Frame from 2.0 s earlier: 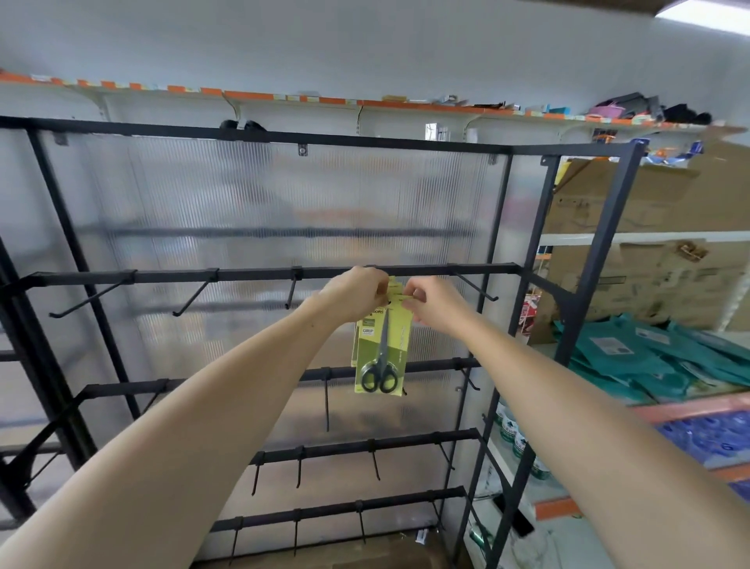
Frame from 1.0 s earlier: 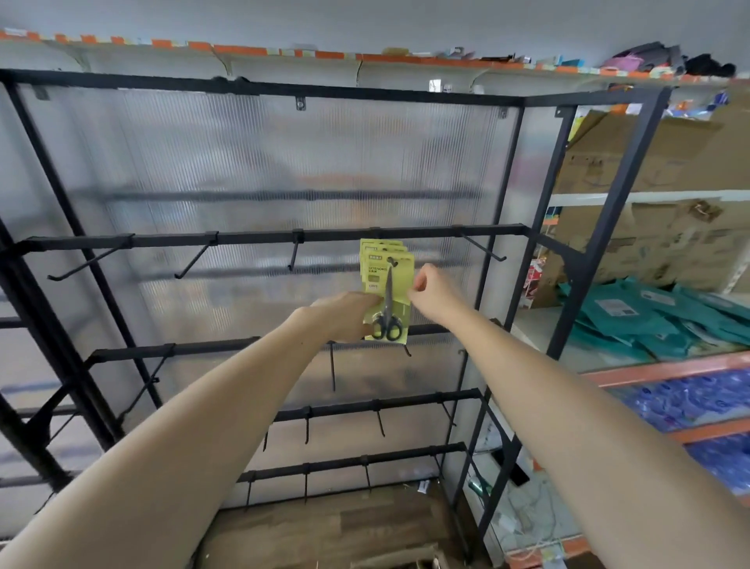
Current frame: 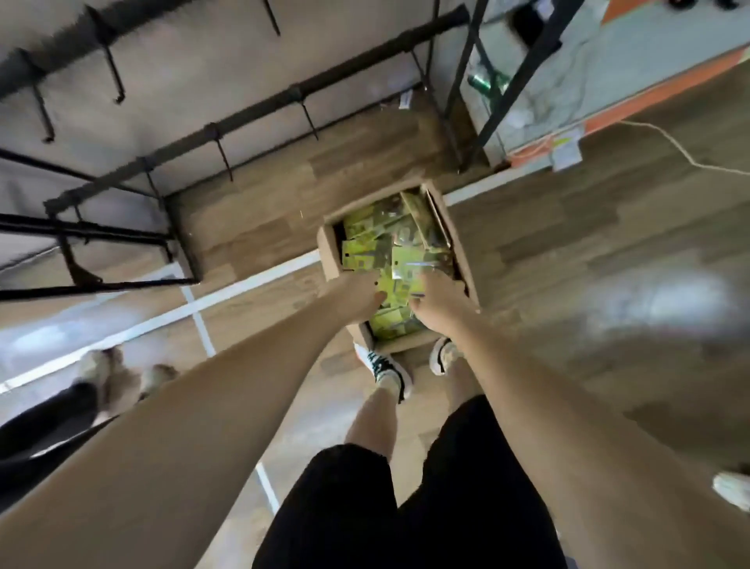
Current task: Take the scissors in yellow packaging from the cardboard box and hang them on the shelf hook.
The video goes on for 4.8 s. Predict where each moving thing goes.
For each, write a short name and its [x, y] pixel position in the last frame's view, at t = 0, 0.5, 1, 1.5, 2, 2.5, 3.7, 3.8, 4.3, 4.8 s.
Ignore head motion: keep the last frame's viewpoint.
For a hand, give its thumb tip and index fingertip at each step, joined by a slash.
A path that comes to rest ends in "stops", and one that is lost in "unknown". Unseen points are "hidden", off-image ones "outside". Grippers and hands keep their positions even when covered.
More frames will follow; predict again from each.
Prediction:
scissors in yellow packaging: hidden [407, 318] [407, 318] [407, 318] [418, 312] [411, 318] [304, 321] [268, 339] hidden hidden
scissors in yellow packaging: hidden hidden hidden hidden hidden hidden [301, 323] [270, 330] outside hidden
left hand: [385, 292]/[371, 292] [397, 302]/[394, 293] [388, 304]/[400, 289] [385, 305]/[398, 290] [381, 311]/[405, 290] [396, 302]/[383, 298] [271, 335]/[273, 314] [240, 349]/[238, 322] outside unknown
right hand: [413, 298]/[421, 274] [423, 318]/[426, 300] [424, 316]/[422, 294] [425, 313]/[419, 306] [440, 300]/[437, 289] [425, 311]/[413, 300] [299, 302]/[324, 308] [265, 314]/[289, 316] outside unknown

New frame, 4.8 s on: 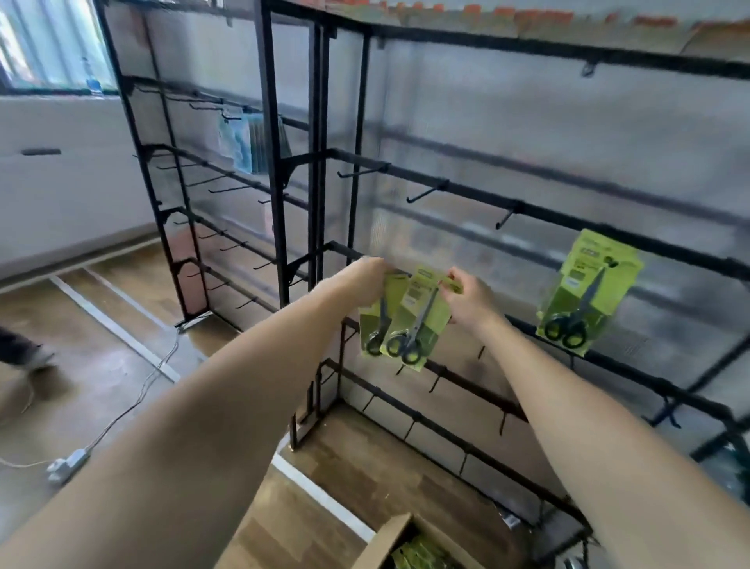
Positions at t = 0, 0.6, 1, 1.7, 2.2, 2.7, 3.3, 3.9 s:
scissors in yellow packaging: [420, 318] [556, 288] [574, 294] [577, 277] [560, 275] [560, 275] hidden hidden
scissors in yellow packaging: [379, 317] [506, 289] [525, 296] [537, 299] [552, 301] [600, 318] [577, 311] [589, 302]
left hand: [378, 280]/[393, 283] [520, 242]/[528, 252] [546, 248]/[561, 257] [558, 256]/[574, 260] [583, 255]/[564, 259] [602, 249]/[582, 239] [596, 259]/[575, 254] [536, 359]/[528, 348]
right hand: [440, 280]/[439, 287] [604, 255]/[595, 255] [627, 277]/[618, 267] [628, 262]/[627, 260] [599, 261]/[599, 257] [637, 275]/[634, 281] [631, 271]/[645, 272] [554, 390]/[561, 397]

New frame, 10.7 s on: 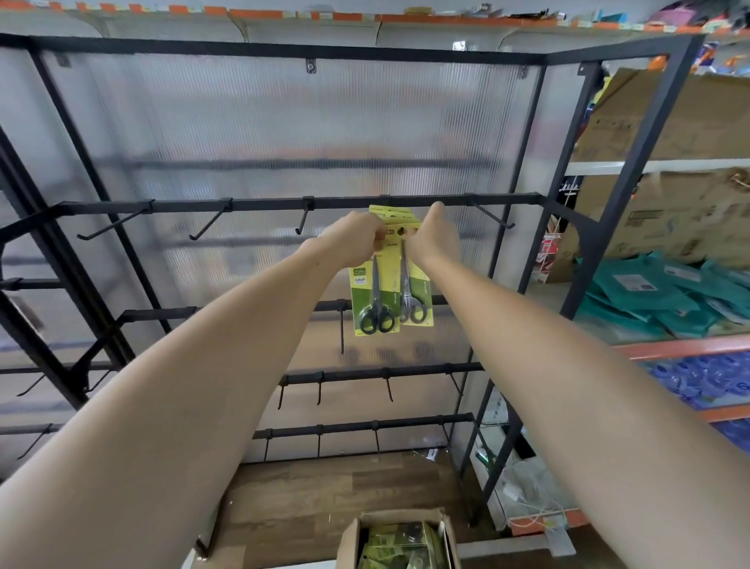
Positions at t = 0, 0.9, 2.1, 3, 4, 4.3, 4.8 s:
scissors in yellow packaging: [414, 278] [377, 288] hidden hidden hidden hidden hidden
scissors in yellow packaging: [375, 287] [405, 278] [390, 286] [397, 279] [393, 272] [391, 268] [394, 265]
left hand: [371, 244]/[379, 248] [392, 237]/[391, 222] [389, 249]/[393, 233] [378, 253]/[394, 230] [359, 266]/[388, 238] [371, 266]/[395, 234] [376, 339]/[379, 317]
right hand: [415, 230]/[429, 215] [419, 232]/[421, 243] [416, 232]/[419, 223] [417, 228]/[413, 224] [414, 227]/[426, 222] [417, 231]/[420, 221] [404, 334]/[406, 312]

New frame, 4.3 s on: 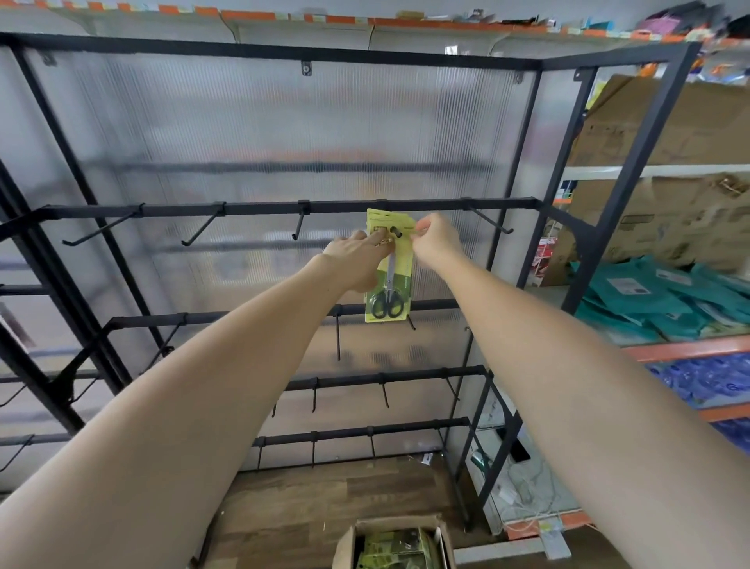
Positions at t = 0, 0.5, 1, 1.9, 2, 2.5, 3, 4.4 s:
scissors in yellow packaging: [389, 273] [396, 256] stops
scissors in yellow packaging: hidden hidden hidden outside outside outside outside [346, 486]
scissors in yellow packaging: hidden hidden hidden outside outside outside outside [388, 475]
left hand: [369, 272]/[393, 239] [374, 346]/[377, 324] [388, 497]/[390, 487] outside outside outside outside [334, 453]/[338, 456]
right hand: [415, 236]/[418, 226] [403, 341]/[404, 318] [417, 501]/[423, 486] outside outside outside outside [387, 444]/[389, 447]

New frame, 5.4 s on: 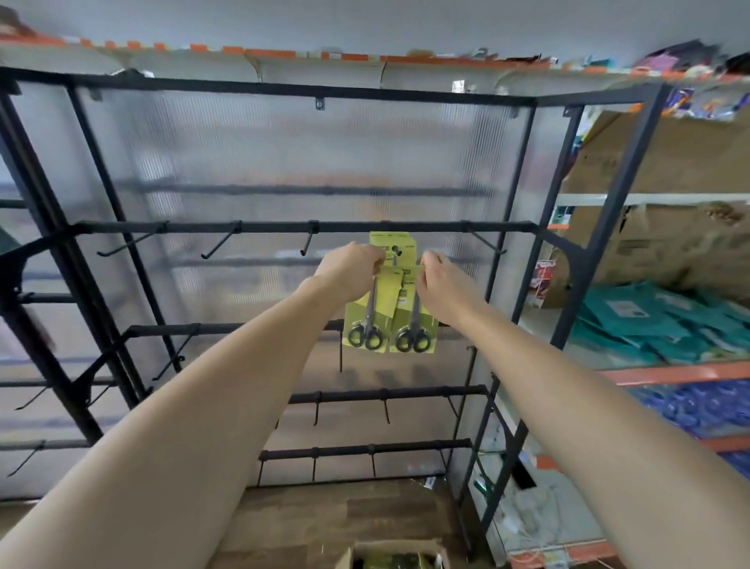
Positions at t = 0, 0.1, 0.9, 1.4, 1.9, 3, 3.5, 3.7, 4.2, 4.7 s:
scissors in yellow packaging: [371, 309] [380, 302] [424, 297] [304, 301] [302, 286] [290, 273] [281, 251] [285, 256] stops
scissors in yellow packaging: [415, 312] [426, 310] [450, 303] [347, 305] [349, 295] [337, 297] [353, 292] [370, 289] [390, 295] [393, 291]
left hand: [366, 264]/[376, 267] [374, 258]/[385, 262] [410, 254]/[415, 255] [293, 256]/[298, 262] [288, 244]/[299, 250] [290, 238]/[295, 244] [314, 216]/[314, 218] [351, 229]/[347, 231] [364, 246]/[363, 252] [370, 252]/[362, 258]
right hand: [420, 269]/[421, 272] [430, 265]/[432, 269] [447, 249]/[449, 256] [342, 255]/[346, 260] [352, 247]/[353, 252] [327, 249]/[325, 254] [351, 245]/[348, 248] [378, 241]/[373, 240] [403, 249]/[396, 249] [404, 252]/[411, 249]

